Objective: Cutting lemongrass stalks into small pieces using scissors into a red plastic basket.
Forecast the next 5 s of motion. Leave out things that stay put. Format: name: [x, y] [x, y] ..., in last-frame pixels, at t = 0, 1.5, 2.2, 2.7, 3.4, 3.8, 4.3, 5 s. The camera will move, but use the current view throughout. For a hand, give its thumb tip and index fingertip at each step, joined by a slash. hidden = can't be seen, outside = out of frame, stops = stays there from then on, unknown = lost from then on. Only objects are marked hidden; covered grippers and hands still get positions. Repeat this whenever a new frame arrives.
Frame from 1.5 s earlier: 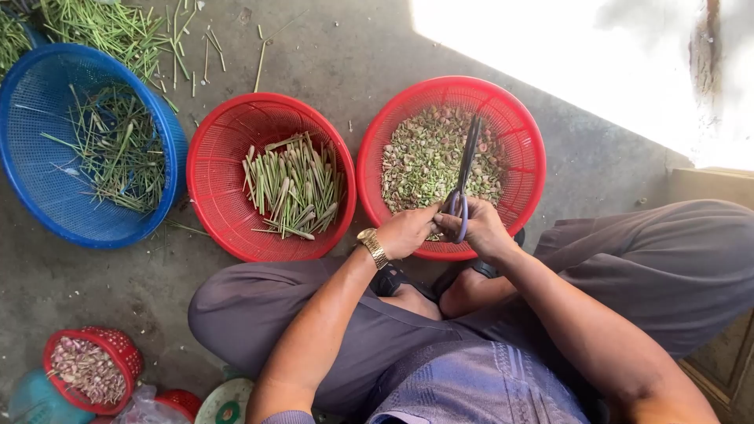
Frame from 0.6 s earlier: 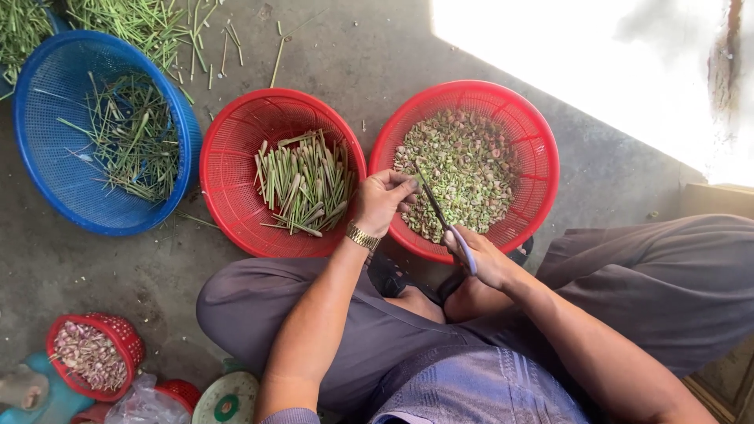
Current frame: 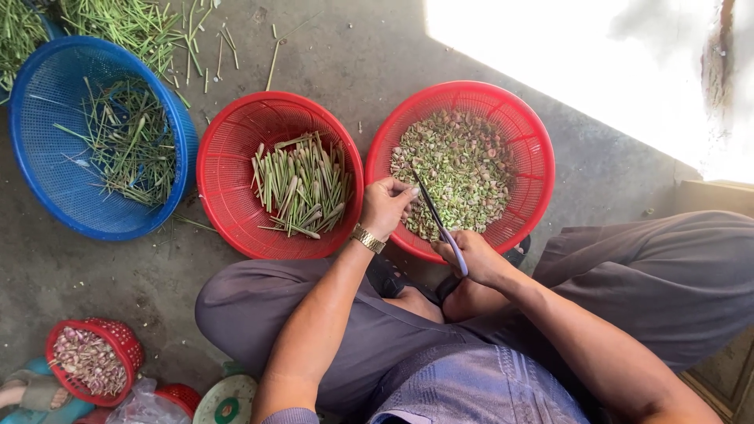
purple-handled scissors: [443, 232] [446, 228] [456, 226] [465, 219] [440, 233] [443, 230] [440, 228] [447, 224]
small bunch of short lemongrass stalks: [411, 191] [419, 198] [430, 195] [421, 193] [414, 195] [415, 199] [419, 199] [426, 202]
left hand: [415, 190]/[413, 190] [423, 198]/[423, 193] [431, 201]/[434, 190] [420, 198]/[424, 192] [419, 197]/[418, 190] [417, 203]/[420, 195] [423, 200]/[420, 194] [429, 204]/[428, 198]
right hand: [438, 253]/[451, 266] [435, 238]/[447, 262] [446, 236]/[455, 258] [469, 208]/[461, 245] [439, 247]/[441, 264] [433, 246]/[450, 270] [434, 245]/[442, 268] [440, 242]/[448, 267]

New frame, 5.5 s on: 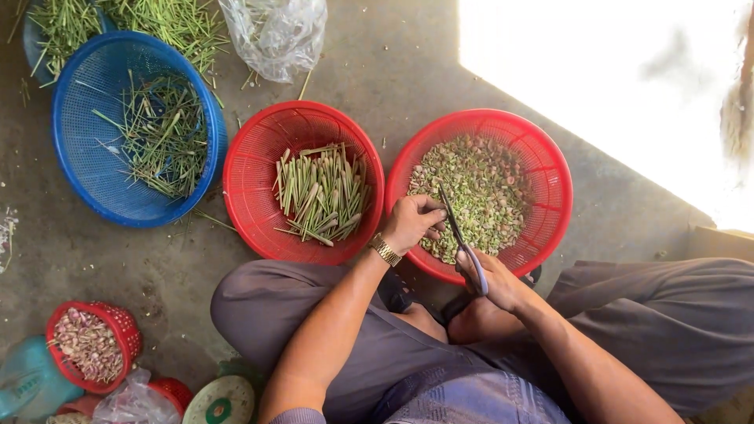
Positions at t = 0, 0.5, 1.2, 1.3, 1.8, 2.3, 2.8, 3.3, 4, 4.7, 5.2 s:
purple-handled scissors: [461, 244] [459, 245] [463, 243] [466, 242] [463, 243] [466, 247] [468, 252] [483, 232] [484, 232] [474, 234] [495, 223]
handful of lemongrass stalks: hidden hidden hidden hidden hidden hidden hidden hidden [286, 161] [267, 162] [457, 228]
left hand: [443, 214]/[443, 209] [441, 209]/[439, 205] [444, 214]/[442, 208] [444, 214]/[445, 207] [442, 211]/[441, 205] [441, 211]/[439, 206] [445, 219]/[435, 212] [296, 152]/[298, 150] [294, 170]/[288, 168] [267, 150]/[270, 156] [465, 217]/[460, 220]
right hand: [458, 257]/[463, 279] [460, 254]/[458, 275] [461, 252]/[462, 277] [463, 251]/[464, 279] [461, 254]/[465, 277] [472, 254]/[468, 279] [463, 269]/[482, 297] [477, 250]/[479, 267] [478, 249]/[479, 257] [464, 257]/[469, 262] [467, 259]/[474, 244]

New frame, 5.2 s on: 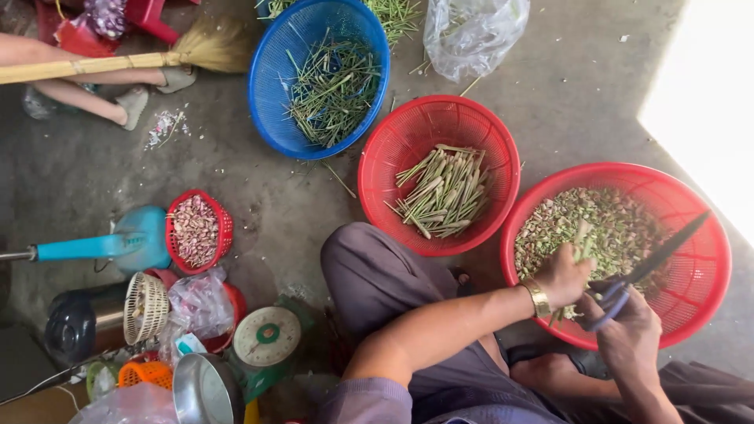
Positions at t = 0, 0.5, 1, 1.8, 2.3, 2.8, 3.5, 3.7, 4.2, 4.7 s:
purple-handled scissors: [630, 279] [638, 281] [651, 284] [645, 283] [652, 282] [594, 304] [577, 306] [579, 305] [580, 305] [594, 288]
handful of lemongrass stalks: [573, 269] [572, 275] [581, 270] [597, 295] [588, 294] [556, 261] [543, 258] [541, 253] [550, 269] [562, 299]
left hand: [589, 262]/[579, 263] [579, 287]/[562, 279] [587, 283]/[576, 279] [579, 318]/[572, 303] [572, 308]/[574, 299] [561, 270]/[574, 263] [547, 271]/[552, 267] [551, 270]/[548, 253] [549, 292]/[551, 281] [558, 345]/[581, 285]
right hand: [582, 302]/[594, 290] [590, 306]/[594, 298] [606, 304]/[605, 303] [603, 305]/[606, 303] [608, 297]/[609, 299] [585, 317]/[583, 336] [559, 316]/[573, 347] [571, 315]/[568, 337] [556, 312]/[572, 340] [560, 306]/[571, 306]

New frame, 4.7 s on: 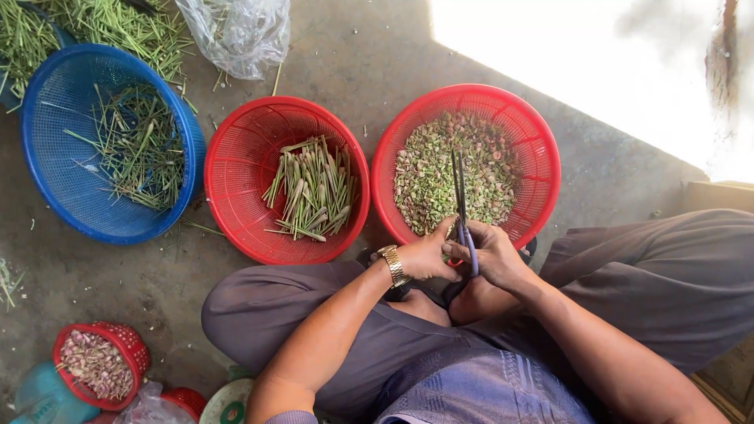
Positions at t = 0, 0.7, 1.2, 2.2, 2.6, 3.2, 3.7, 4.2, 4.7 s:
purple-handled scissors: [462, 218] [463, 234] [461, 243] [456, 249] [455, 239] [455, 254] [467, 207] [484, 201] [455, 230]
handful of lemongrass stalks: [447, 239] [418, 189] [429, 213] [423, 215] [413, 196] [423, 220] [437, 244] [447, 228] [424, 199]
left hand: [463, 280]/[459, 215] [418, 195]/[427, 190] [431, 214]/[433, 223] [429, 218]/[427, 229] [416, 196]/[418, 205] [429, 226]/[426, 237] [448, 217]/[456, 224] [447, 233]/[448, 238] [430, 206]/[432, 208]
right hand: [445, 249]/[454, 244] [466, 245]/[465, 260] [456, 265]/[474, 276] [453, 265]/[467, 275] [448, 248]/[457, 268] [449, 269]/[465, 278] [442, 242]/[452, 235] [458, 222]/[464, 221] [449, 247]/[458, 254]

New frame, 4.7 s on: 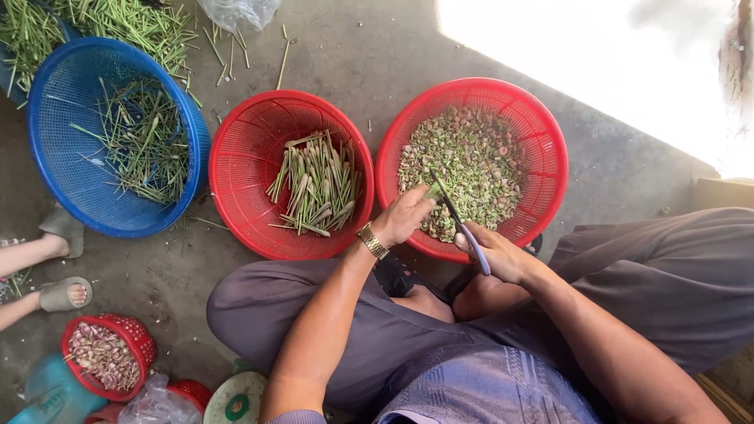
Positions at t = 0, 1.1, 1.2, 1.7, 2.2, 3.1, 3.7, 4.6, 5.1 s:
purple-handled scissors: [459, 225] [474, 233] [473, 234] [474, 233] [457, 236] [445, 252] [441, 250] [470, 213] [469, 210]
handful of lemongrass stalks: [429, 193] [448, 226] [446, 225] [431, 212] [412, 193] [415, 218] [419, 216] [432, 245] [429, 203]
left hand: [434, 201]/[436, 203] [455, 233]/[443, 245] [446, 237]/[443, 241] [432, 213]/[422, 230] [416, 195]/[417, 202] [420, 221]/[413, 236] [421, 214]/[420, 230] [438, 234]/[456, 226] [430, 210]/[424, 223]
right hand: [453, 242]/[463, 250] [468, 253]/[473, 252] [469, 253]/[473, 253] [467, 243]/[478, 263] [450, 249]/[462, 270] [442, 269]/[458, 281] [427, 261]/[447, 269] [442, 249]/[450, 238] [450, 228]/[454, 236]

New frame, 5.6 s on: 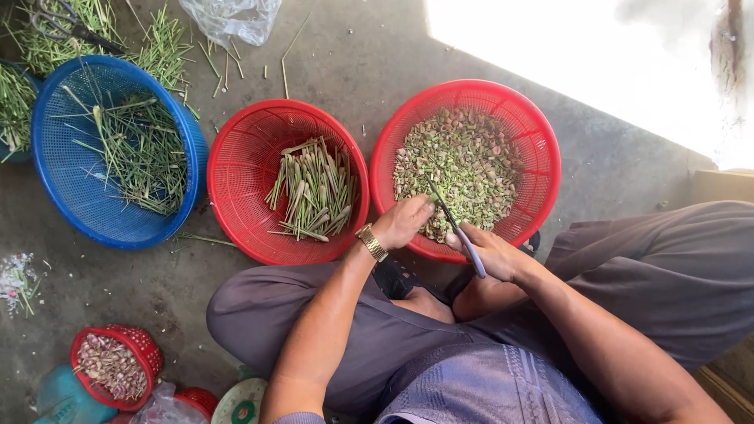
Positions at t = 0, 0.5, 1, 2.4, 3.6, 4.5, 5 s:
purple-handled scissors: [456, 230] [453, 235] [453, 241] [489, 192] [451, 232] stops
handful of lemongrass stalks: [429, 199] [422, 202] [428, 210] [445, 220] [419, 200] [421, 202] [428, 201]
left hand: [433, 204]/[430, 216] [423, 206]/[417, 220] [431, 216]/[427, 230] [448, 226]/[450, 216] [422, 198]/[419, 197] [420, 202]/[421, 197] [427, 199]/[426, 197]
right hand: [447, 243]/[462, 253] [446, 250]/[466, 267] [441, 256]/[458, 263] [460, 224]/[467, 218] [450, 253]/[466, 266] [448, 254]/[463, 270] [450, 239]/[456, 259]

